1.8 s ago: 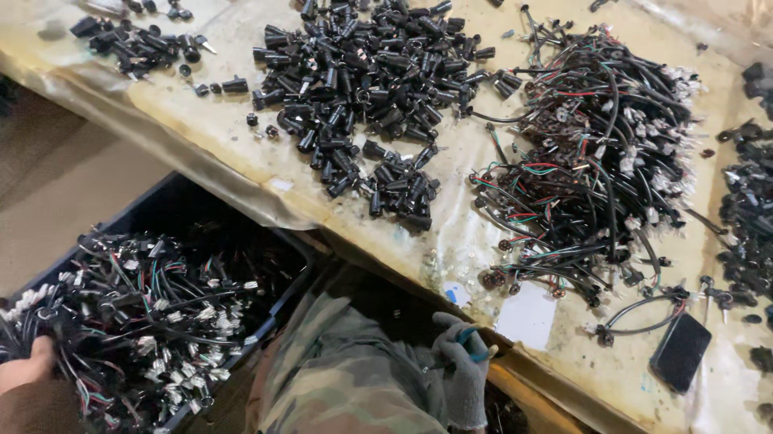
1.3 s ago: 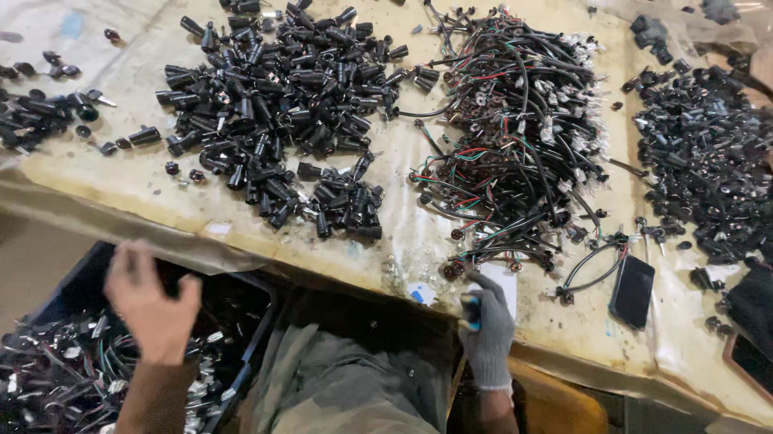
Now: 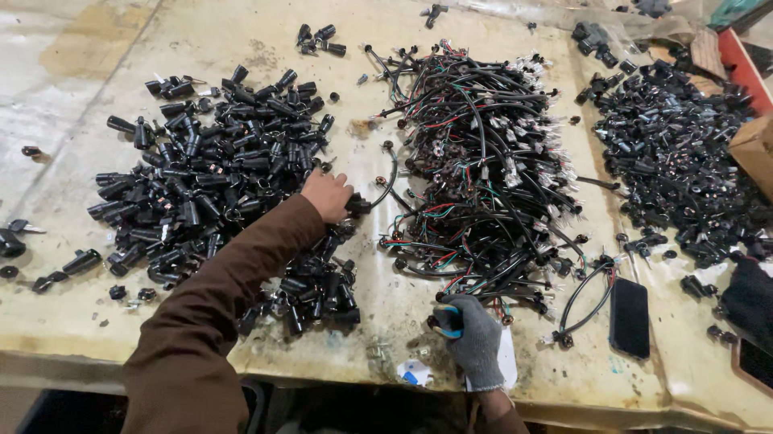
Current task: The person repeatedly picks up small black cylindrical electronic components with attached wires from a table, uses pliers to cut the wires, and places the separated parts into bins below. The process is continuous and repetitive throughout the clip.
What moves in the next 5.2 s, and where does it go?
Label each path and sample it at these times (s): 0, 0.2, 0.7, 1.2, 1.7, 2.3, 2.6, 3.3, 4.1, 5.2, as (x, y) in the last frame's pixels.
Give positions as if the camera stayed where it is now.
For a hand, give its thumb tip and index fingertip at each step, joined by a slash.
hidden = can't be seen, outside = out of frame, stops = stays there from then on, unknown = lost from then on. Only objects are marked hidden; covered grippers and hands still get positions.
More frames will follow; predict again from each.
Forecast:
blue-handled pliers: (447, 322) (448, 322) (437, 292) (396, 248) (388, 360) (401, 349) outside outside (449, 242) (399, 355)
black lock cylinder: hidden hidden (341, 254) (324, 292) (344, 400) (366, 407) (381, 422) outside hidden hidden
black wire harness: hidden hidden hidden hidden (428, 310) (437, 308) (435, 362) (433, 404) outside outside
left hand: (341, 208)/(343, 195) (360, 210)/(356, 189) (349, 261)/(346, 240) (350, 299)/(332, 276) (352, 410)/(354, 394) (387, 422)/(390, 405) outside/(401, 411) outside outside (372, 412)/(383, 381)
right hand: (434, 314)/(447, 304) (435, 317)/(448, 304) (427, 296)/(444, 288) (394, 253)/(400, 234) (397, 368)/(385, 337) (397, 355)/(407, 342) outside/(412, 420) outside (444, 246)/(465, 246) (396, 367)/(399, 345)

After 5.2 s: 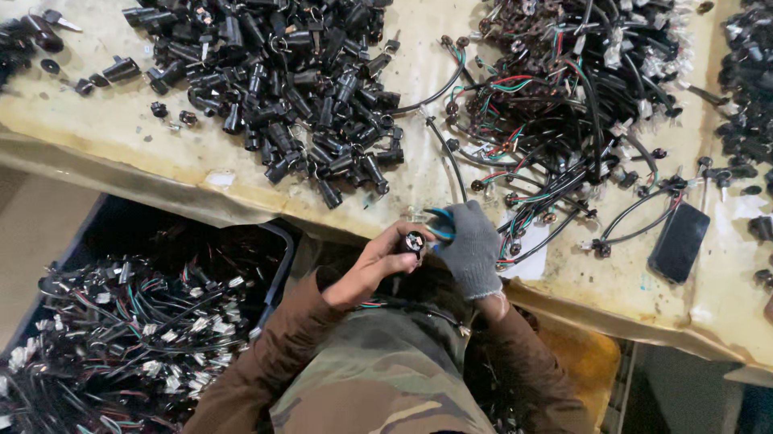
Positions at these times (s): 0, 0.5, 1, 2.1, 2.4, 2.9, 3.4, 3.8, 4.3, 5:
blue-handled pliers: (440, 224) (452, 314) (545, 306) (524, 254) (511, 171) (496, 223) (452, 224) (431, 214) (441, 217) (472, 272)
black lock cylinder: (412, 244) (412, 308) (432, 321) (372, 333) hidden hidden hidden hidden hidden hidden
black wire harness: (452, 163) (427, 222) (440, 245) (438, 288) (419, 306) (418, 310) hidden hidden hidden hidden
black lock cylinder: hidden hidden hidden hidden (393, 154) (393, 154) (400, 136) (402, 254) (415, 286) (426, 268)
left hand: (414, 260)/(428, 238) (419, 329)/(422, 308) (442, 330)/(446, 305) (397, 346)/(420, 334) (354, 312)/(372, 292) (393, 270)/(401, 247) (410, 151)/(405, 122) (430, 266)/(418, 230) (422, 281)/(427, 290) (436, 291)/(431, 268)
right hand: (434, 235)/(443, 215) (437, 324)/(433, 305) (540, 326)/(505, 313) (514, 242)/(530, 243) (496, 170)/(519, 168) (484, 223)/(500, 216) (437, 236)/(453, 215) (430, 229)/(442, 204) (430, 221)/(445, 213) (439, 262)/(452, 252)

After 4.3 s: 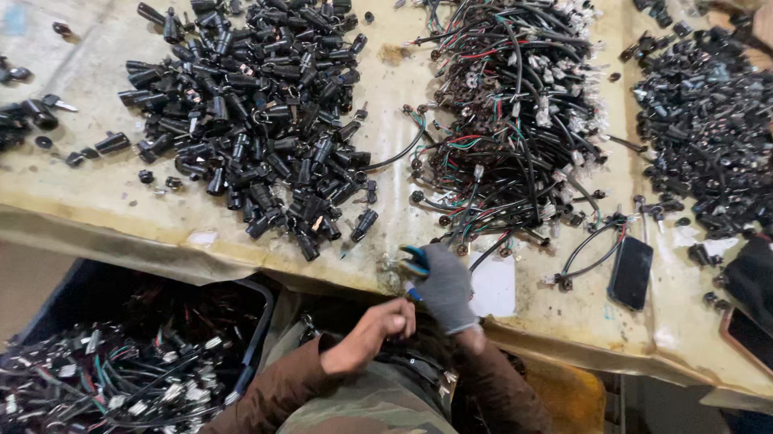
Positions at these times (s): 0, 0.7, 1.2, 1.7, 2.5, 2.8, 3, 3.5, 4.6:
blue-handled pliers: (414, 262) (443, 308) (512, 343) (444, 252) (418, 261) (436, 255) (561, 315) (443, 312) (420, 189)
black lock cylinder: (394, 328) (403, 309) (416, 372) (345, 358) hidden hidden hidden hidden hidden
black wire harness: hidden (397, 254) (410, 291) (405, 363) hidden hidden hidden hidden hidden
black lock cylinder: (364, 224) (364, 224) (364, 224) (364, 224) (383, 243) (385, 286) (401, 302) (401, 315) hidden
black wire harness: hidden hidden hidden hidden hidden hidden (517, 235) (425, 253) (399, 373)
left hand: (400, 322)/(406, 331) (414, 331)/(408, 309) (426, 387)/(432, 363) (355, 383)/(369, 363) (393, 248)/(384, 224) (418, 296)/(392, 272) (422, 323)/(419, 299) (411, 333)/(404, 316) (350, 371)/(357, 345)
right hand: (404, 265)/(418, 258) (413, 301)/(424, 291) (504, 344)/(477, 361) (439, 251)/(442, 238) (422, 276)/(424, 256) (422, 265)/(433, 249) (489, 279)/(501, 276) (412, 308)/(421, 299) (423, 193)/(425, 189)

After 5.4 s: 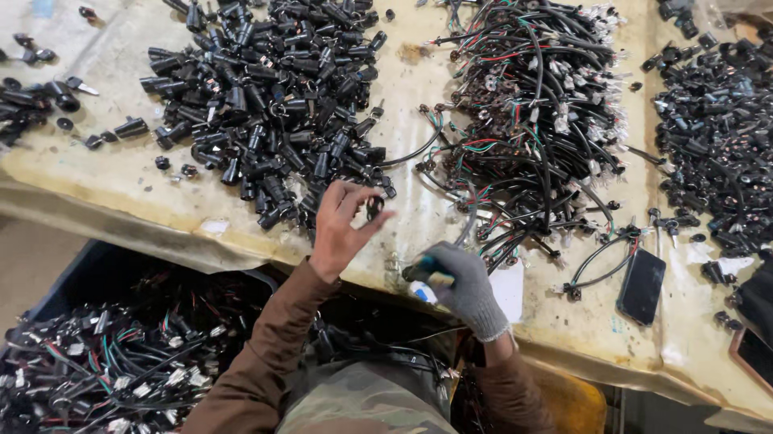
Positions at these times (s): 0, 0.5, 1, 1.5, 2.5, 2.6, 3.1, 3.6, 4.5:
blue-handled pliers: (425, 270) (506, 320) (463, 313) (517, 331) (496, 325) (514, 309) (459, 228) (435, 256) (527, 321)
black lock cylinder: (373, 207) (398, 292) (399, 304) (418, 341) (419, 332) (403, 337) hidden hidden hidden
black wire harness: (467, 225) (515, 213) (477, 237) (449, 253) (443, 251) (443, 277) (416, 335) (416, 335) hidden
left hand: (389, 219)/(374, 198) (413, 315)/(413, 298) (407, 322)/(408, 301) (431, 360)/(435, 326) (430, 353)/(426, 327) (406, 358)/(403, 332) (340, 358)/(354, 325) (358, 185)/(353, 171) (418, 316)/(436, 307)
right hand: (419, 278)/(422, 265) (448, 314)/(457, 302) (425, 306)/(430, 302) (545, 359)/(498, 340) (488, 327)/(472, 328) (493, 317)/(476, 316) (448, 223)/(451, 214) (434, 268)/(440, 245) (469, 314)/(489, 301)

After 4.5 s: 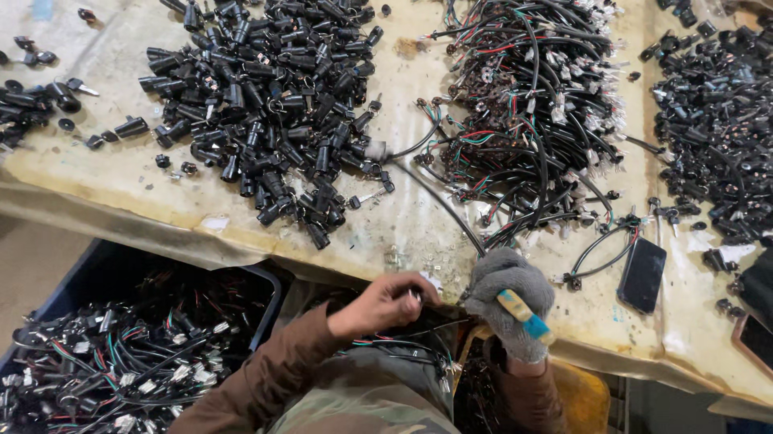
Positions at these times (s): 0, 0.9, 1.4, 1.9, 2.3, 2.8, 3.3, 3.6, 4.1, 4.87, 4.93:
blue-handled pliers: (523, 315) (502, 323) (506, 334) (485, 247) (459, 235) (424, 247) (430, 246) (431, 244) (454, 322) (489, 327) (500, 303)
black lock cylinder: (413, 297) (422, 362) (386, 347) hidden hidden hidden hidden hidden hidden hidden hidden
black wire harness: (441, 205) (444, 272) (430, 295) (411, 347) hidden hidden hidden hidden hidden hidden hidden
black lock cylinder: hidden hidden hidden hidden hidden (384, 163) (413, 295) (402, 293) (408, 335) (417, 338) (409, 346)
black wire harness: hidden hidden hidden hidden hidden (492, 228) (492, 228) (488, 217) (405, 259) (411, 262) (412, 273)
left hand: (415, 312)/(433, 303) (428, 378)/(426, 356) (390, 362)/(396, 346) (357, 339)/(362, 326) (379, 159)/(389, 138) (386, 179)/(387, 158) (425, 318)/(416, 282) (421, 313)/(418, 294) (412, 355)/(410, 340) (425, 364)/(424, 337) (412, 366)/(414, 343)
right hand: (465, 309)/(485, 295) (513, 334)/(481, 338) (459, 327)/(462, 323) (466, 249)/(479, 238) (446, 237)/(446, 223) (425, 250)/(431, 235) (428, 257)/(436, 241) (428, 249)/(434, 241) (419, 319)/(421, 308) (486, 333)/(466, 333) (490, 310)/(475, 315)

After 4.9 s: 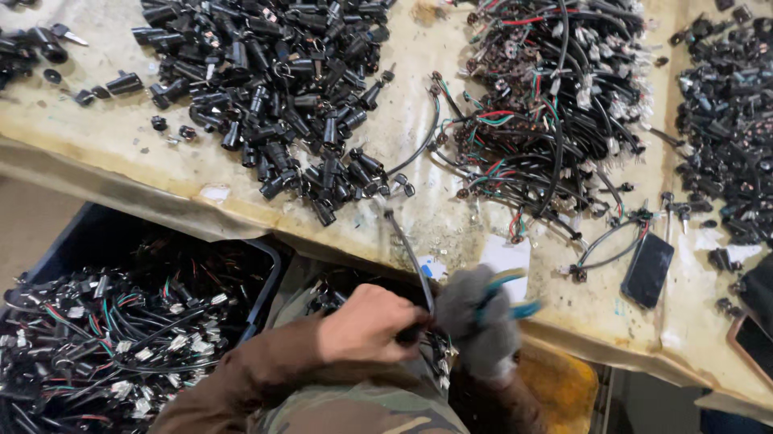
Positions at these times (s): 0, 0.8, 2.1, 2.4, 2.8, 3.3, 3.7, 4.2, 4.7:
blue-handled pliers: (507, 297) (433, 240) (500, 330) (513, 343) (477, 232) (542, 184) (544, 99) (455, 62) (495, 247)
black wire harness: (413, 259) (397, 332) hidden hidden hidden hidden hidden hidden hidden
black lock cylinder: hidden hidden (404, 318) (413, 353) (388, 358) hidden hidden hidden hidden
black wire harness: hidden hidden (387, 255) (413, 273) (414, 306) (405, 332) hidden hidden hidden
black wire harness: (426, 139) (426, 139) (426, 139) (426, 139) (426, 139) (426, 139) (426, 139) (414, 153) (618, 184)
left hand: (411, 354)/(413, 331) (366, 159)/(384, 140) (416, 332)/(412, 314) (430, 372)/(434, 347) (397, 380)/(401, 364) (348, 341)/(359, 320) (354, 341)/(365, 315) (353, 339)/(362, 311) (391, 160)/(386, 139)
right hand: (497, 304)/(479, 307) (421, 244)/(433, 230) (444, 330)/(459, 319) (495, 353)/(472, 356) (438, 234)/(449, 244) (528, 170)/(543, 164) (518, 108)/(539, 109) (436, 69)/(458, 67) (481, 221)/(490, 209)

